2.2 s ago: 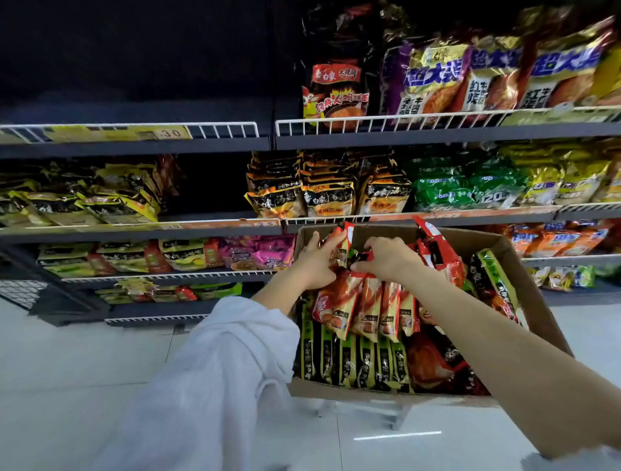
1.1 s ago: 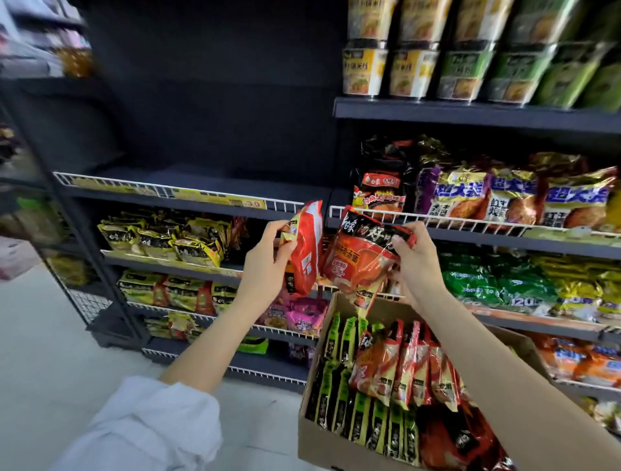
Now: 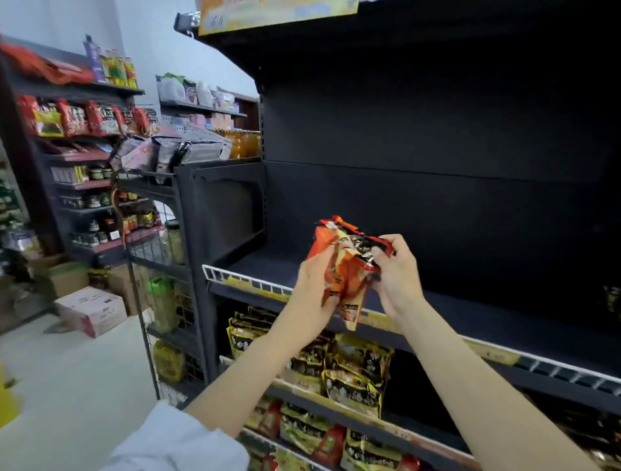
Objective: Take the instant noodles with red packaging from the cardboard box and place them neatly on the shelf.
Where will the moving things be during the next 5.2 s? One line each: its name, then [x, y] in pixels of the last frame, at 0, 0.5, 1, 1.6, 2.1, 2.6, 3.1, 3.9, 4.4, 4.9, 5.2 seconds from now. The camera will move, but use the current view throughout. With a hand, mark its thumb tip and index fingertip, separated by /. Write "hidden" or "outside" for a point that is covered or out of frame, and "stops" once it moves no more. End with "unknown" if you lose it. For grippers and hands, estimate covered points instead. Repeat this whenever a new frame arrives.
red noodle packet: [330, 262] [279, 235] [275, 244] [276, 244] [276, 238] [277, 227] stops
red noodle packet: [358, 272] [293, 229] [289, 239] [292, 236] [290, 223] stops
red noodle packet: hidden hidden hidden hidden hidden hidden hidden outside outside [587, 465] [343, 285]
red noodle packet: hidden hidden hidden hidden hidden hidden hidden outside outside outside [368, 286]
left hand: [333, 296]/[334, 243] [273, 229]/[273, 200] [276, 230]/[269, 209] [281, 233]/[272, 213] [277, 220]/[278, 217] [356, 282]/[356, 284] outside unknown
right hand: [375, 250]/[371, 246] [295, 210]/[292, 207] [289, 220]/[284, 214] [287, 216]/[295, 209] [301, 217]/[298, 217] [392, 283]/[381, 286] outside outside outside outside [375, 278]/[369, 270]

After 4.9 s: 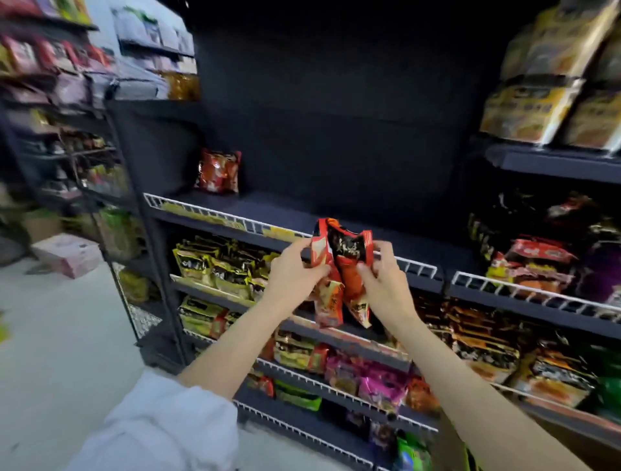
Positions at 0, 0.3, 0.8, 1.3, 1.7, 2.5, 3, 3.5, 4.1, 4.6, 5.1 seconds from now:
red noodle packet: [325, 275] [214, 186] [194, 148] [193, 170] [189, 171] [202, 178] [199, 179] [191, 194] stops
red noodle packet: [351, 272] [240, 191] [212, 159] [220, 176] [222, 174] [207, 170] stops
left hand: [331, 267]/[319, 240] [222, 185]/[213, 161] [196, 154]/[191, 134] [199, 184]/[204, 167] [192, 177]/[195, 164] [187, 181]/[187, 166] [185, 180]/[186, 168] [178, 166]/[182, 161] [278, 201]/[281, 208] [490, 366]/[489, 373] outside
right hand: [360, 261]/[362, 250] [240, 182]/[233, 175] [208, 151]/[204, 143] [216, 168]/[217, 161] [220, 170]/[232, 165] [216, 176]/[225, 177] [215, 178]/[229, 174] [218, 185]/[220, 173] [294, 205]/[292, 202] [536, 401]/[541, 384] outside

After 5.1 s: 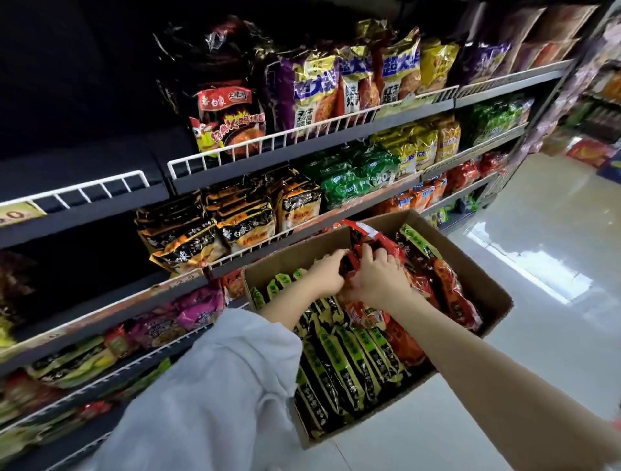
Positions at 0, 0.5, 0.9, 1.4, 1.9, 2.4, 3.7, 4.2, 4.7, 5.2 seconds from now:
bunch of red noodle packets: [367, 291] [349, 282] [240, 246] outside outside outside outside outside stops
red noodle packet: [376, 239] [376, 239] [376, 239] [376, 239] [376, 239] [376, 239] [376, 239] [376, 239] [376, 239] [350, 252]
left hand: [338, 276]/[347, 247] [346, 278]/[314, 245] [224, 246]/[204, 253] outside unknown
right hand: [340, 292]/[366, 242] [354, 276]/[366, 229] [255, 234]/[269, 196] outside outside outside outside outside outside [332, 279]/[332, 261]

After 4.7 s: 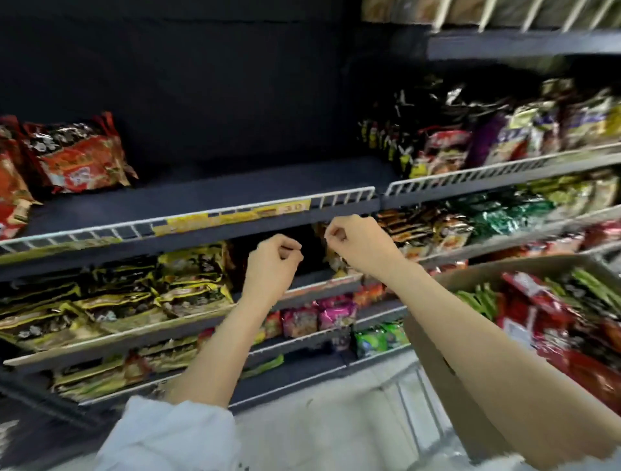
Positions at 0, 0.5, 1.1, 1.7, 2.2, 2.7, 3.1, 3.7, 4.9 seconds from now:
red noodle packet: [529, 325] [529, 325] [537, 336] [541, 283] [476, 279] [194, 253] [39, 178] outside outside
red noodle packet: [536, 293] [599, 290] [593, 284] outside outside [204, 175] [7, 106] outside outside
left hand: [298, 250]/[303, 247] [505, 298]/[500, 297] [515, 337]/[506, 338] [534, 249]/[510, 235] [447, 207]/[456, 205] [159, 144]/[176, 148] outside outside outside
right hand: [329, 234]/[326, 240] [540, 300]/[533, 285] [555, 299]/[547, 282] [590, 251]/[578, 221] [511, 251]/[476, 224] [201, 237]/[204, 181] [41, 174]/[55, 131] outside/[9, 149] outside/[11, 204]

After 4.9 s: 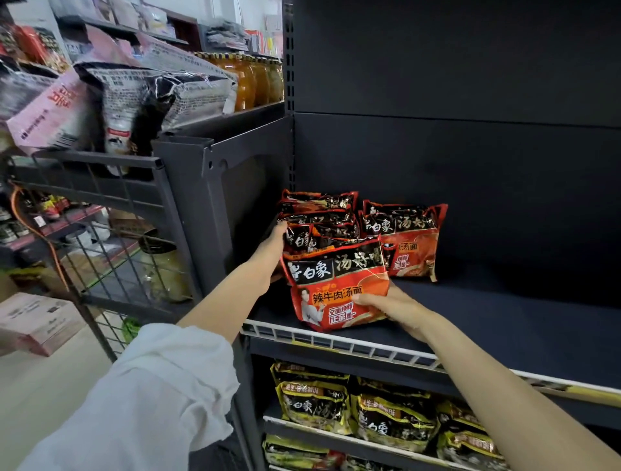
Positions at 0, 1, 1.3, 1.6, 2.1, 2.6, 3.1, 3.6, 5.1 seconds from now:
red noodle packet: [354, 249] [340, 260] hidden hidden hidden hidden hidden hidden hidden
bunch of red noodle packets: outside outside outside outside outside outside outside hidden [460, 257]
left hand: [285, 221]/[299, 243] [473, 281]/[469, 269] outside outside outside outside outside unknown
right hand: [344, 296]/[353, 283] [504, 287]/[490, 282] outside outside outside outside outside unknown

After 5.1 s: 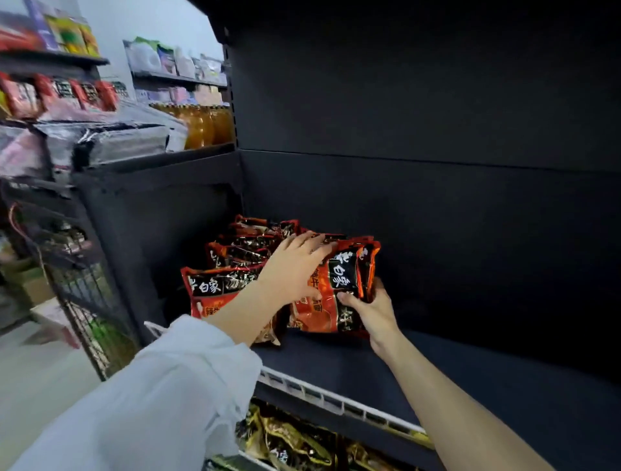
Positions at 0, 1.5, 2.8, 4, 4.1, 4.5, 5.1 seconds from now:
bunch of red noodle packets: [335, 286] [331, 309] stops
left hand: [323, 293]/[334, 235] outside unknown
right hand: [336, 294]/[353, 274] outside unknown

